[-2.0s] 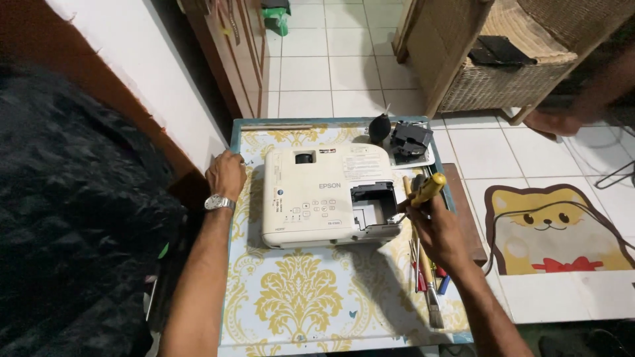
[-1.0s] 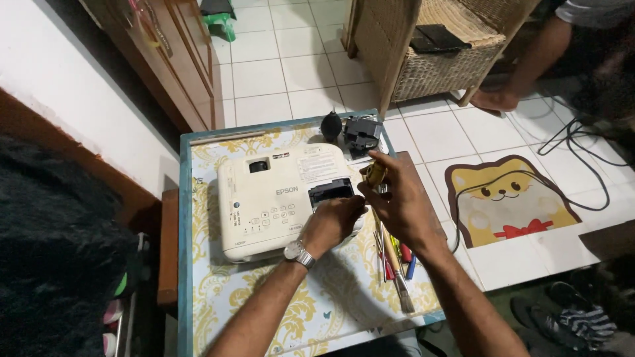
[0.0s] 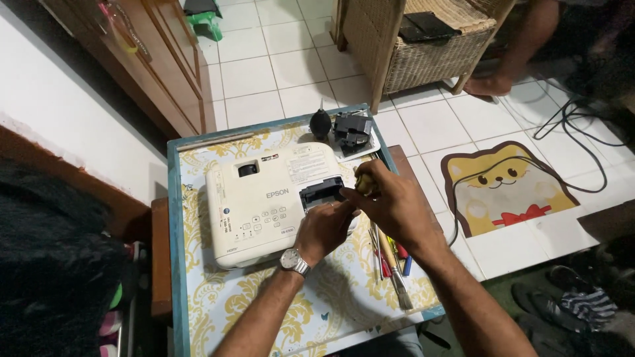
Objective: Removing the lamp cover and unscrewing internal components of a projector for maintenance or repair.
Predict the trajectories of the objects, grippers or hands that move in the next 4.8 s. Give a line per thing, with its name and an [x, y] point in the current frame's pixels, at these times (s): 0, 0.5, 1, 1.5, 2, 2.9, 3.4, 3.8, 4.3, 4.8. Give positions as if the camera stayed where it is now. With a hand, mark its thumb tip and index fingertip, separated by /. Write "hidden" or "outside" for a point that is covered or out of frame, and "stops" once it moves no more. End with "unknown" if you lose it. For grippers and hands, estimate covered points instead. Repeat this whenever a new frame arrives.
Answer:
yellow-handled screwdriver: [363, 185] [361, 179] [359, 173] hidden hidden [368, 183] [408, 212] [382, 228] [374, 199] [376, 201]
left hand: [354, 213]/[354, 213] [356, 211]/[352, 207] [356, 210]/[353, 208] [358, 207]/[351, 209] [357, 210]/[354, 208] [335, 222]/[339, 214] [347, 234]/[346, 215] [354, 235]/[338, 212] [220, 181]/[192, 190] [255, 195]/[218, 185]
right hand: [348, 193]/[359, 175] [352, 193]/[349, 187] [353, 183]/[352, 171] [351, 187]/[342, 184] [350, 185]/[372, 182] [363, 197]/[360, 161] [414, 216]/[433, 208] [408, 249]/[412, 238] [370, 220]/[373, 202] [365, 218]/[370, 215]

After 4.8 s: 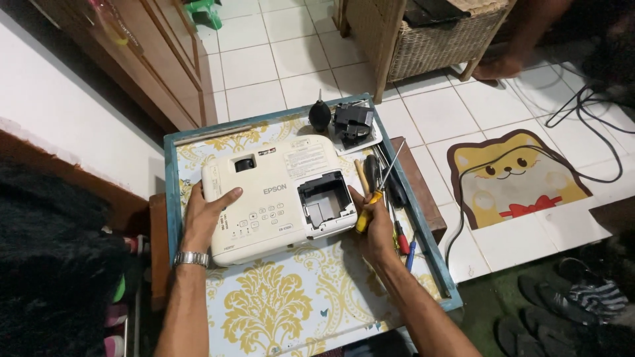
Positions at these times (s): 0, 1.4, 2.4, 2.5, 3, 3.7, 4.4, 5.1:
yellow-handled screwdriver: [377, 194] [380, 190] [382, 188] [381, 188] [382, 189] [377, 187] [366, 185] [353, 190]
left hand: [252, 189]/[215, 179] [238, 189]/[194, 164] [238, 189]/[197, 165] [238, 189]/[197, 165] [237, 190]/[198, 167] [241, 188]/[203, 171] [248, 182]/[215, 175] [289, 219]/[285, 204]
right hand: [366, 212]/[371, 208] [372, 208]/[372, 202] [370, 209]/[370, 203] [370, 209]/[370, 202] [371, 209]/[370, 202] [366, 208]/[366, 201] [354, 211]/[353, 195] [346, 227]/[354, 197]

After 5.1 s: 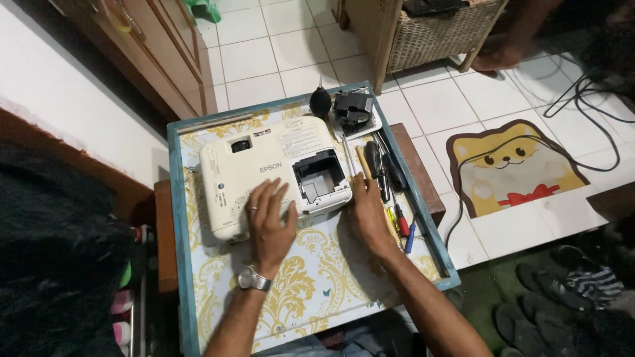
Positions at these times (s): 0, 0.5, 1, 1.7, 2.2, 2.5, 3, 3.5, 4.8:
long black-handled screwdriver: [380, 179] [375, 177] [378, 171] [402, 251] [376, 274] [371, 279] [378, 270] [371, 276] [381, 274]
left hand: [292, 200]/[288, 185] [305, 218]/[314, 197] [304, 220]/[312, 199] [336, 218]/[326, 197] [354, 208]/[332, 183] [359, 208]/[330, 183] [353, 207]/[331, 184] [357, 205]/[331, 183] [346, 207]/[332, 185]
right hand: [347, 211]/[355, 182] [369, 184]/[373, 175] [365, 169]/[381, 168] [433, 310]/[419, 273] [382, 309]/[389, 282] [379, 317]/[384, 292] [388, 304]/[389, 278] [380, 308]/[385, 287] [390, 293]/[388, 282]

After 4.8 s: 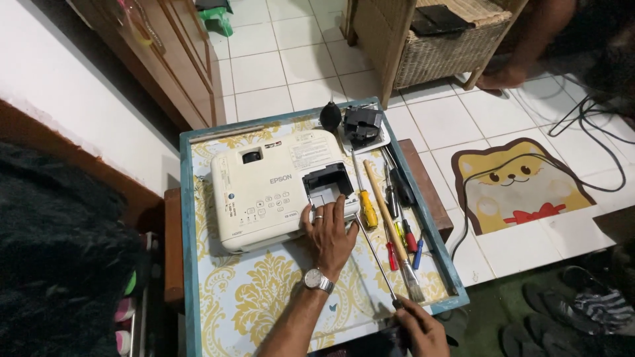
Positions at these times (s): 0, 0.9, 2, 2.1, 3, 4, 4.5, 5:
long black-handled screwdriver: [390, 288] [388, 289] [388, 292] [386, 292] [386, 296] [333, 296] stops
left hand: [355, 219]/[343, 196] [373, 240]/[379, 237] [361, 225]/[378, 221] [371, 223]/[371, 221] [373, 232]/[373, 221] [187, 209]/[192, 216] [202, 183]/[195, 180] [286, 248]/[292, 247]
right hand: [398, 308]/[395, 296] [393, 301]/[382, 284] [379, 265]/[362, 277] [377, 270]/[369, 279] [372, 276]/[374, 280] [329, 293]/[325, 309] [333, 289]/[326, 304] [333, 281]/[322, 286]

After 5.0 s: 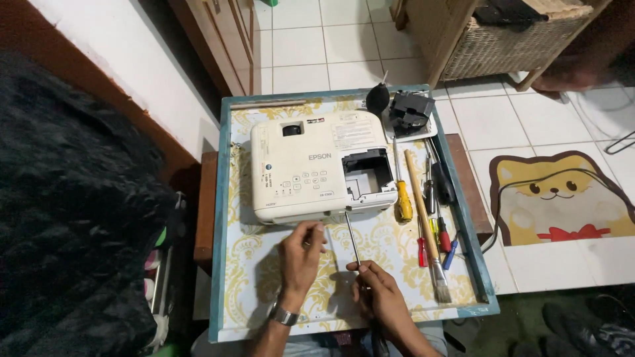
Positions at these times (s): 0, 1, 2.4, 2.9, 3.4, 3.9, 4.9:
long black-handled screwdriver: [362, 283] [363, 291] [369, 288] [364, 292] [362, 292] [358, 296] [357, 290]
left hand: [320, 226]/[324, 226] [352, 217]/[357, 214] [353, 221]/[363, 223] [353, 223]/[367, 223] [350, 217]/[363, 216] [346, 221]/[362, 217] [234, 169]/[230, 173]
right hand: [361, 266]/[348, 269] [368, 301]/[343, 294] [367, 287]/[350, 290] [363, 279]/[346, 282] [358, 273]/[343, 284] [351, 280]/[355, 287] [355, 293]/[357, 300]

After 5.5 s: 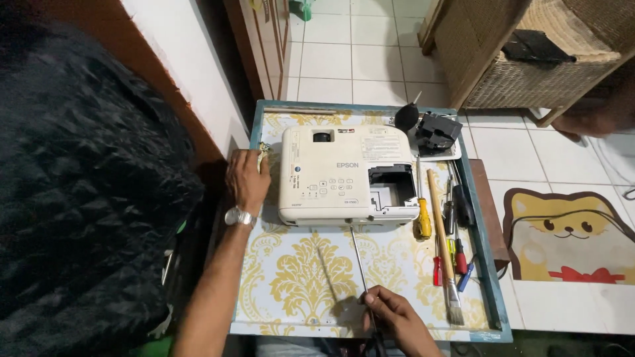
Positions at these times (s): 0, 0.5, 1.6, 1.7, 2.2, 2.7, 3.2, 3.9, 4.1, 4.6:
long black-handled screwdriver: [368, 299] [318, 307] [312, 304] [312, 304] [309, 304] [324, 308] [341, 311] [314, 302] [307, 294] [312, 288]
left hand: [264, 157]/[260, 155] [311, 240]/[318, 234] [305, 229]/[313, 222] [305, 228]/[314, 223] [308, 227]/[316, 227] [300, 226]/[294, 239] [303, 222]/[278, 186] [303, 204]/[287, 181] [303, 202]/[287, 179] [300, 203]/[279, 171]
right hand: [366, 294]/[365, 310] [313, 285]/[307, 297] [307, 288]/[295, 289] [306, 289]/[295, 288] [296, 294]/[301, 292] [319, 289]/[320, 312] [338, 295]/[333, 308] [312, 293]/[304, 283] [305, 282]/[297, 274] [310, 279]/[298, 268]

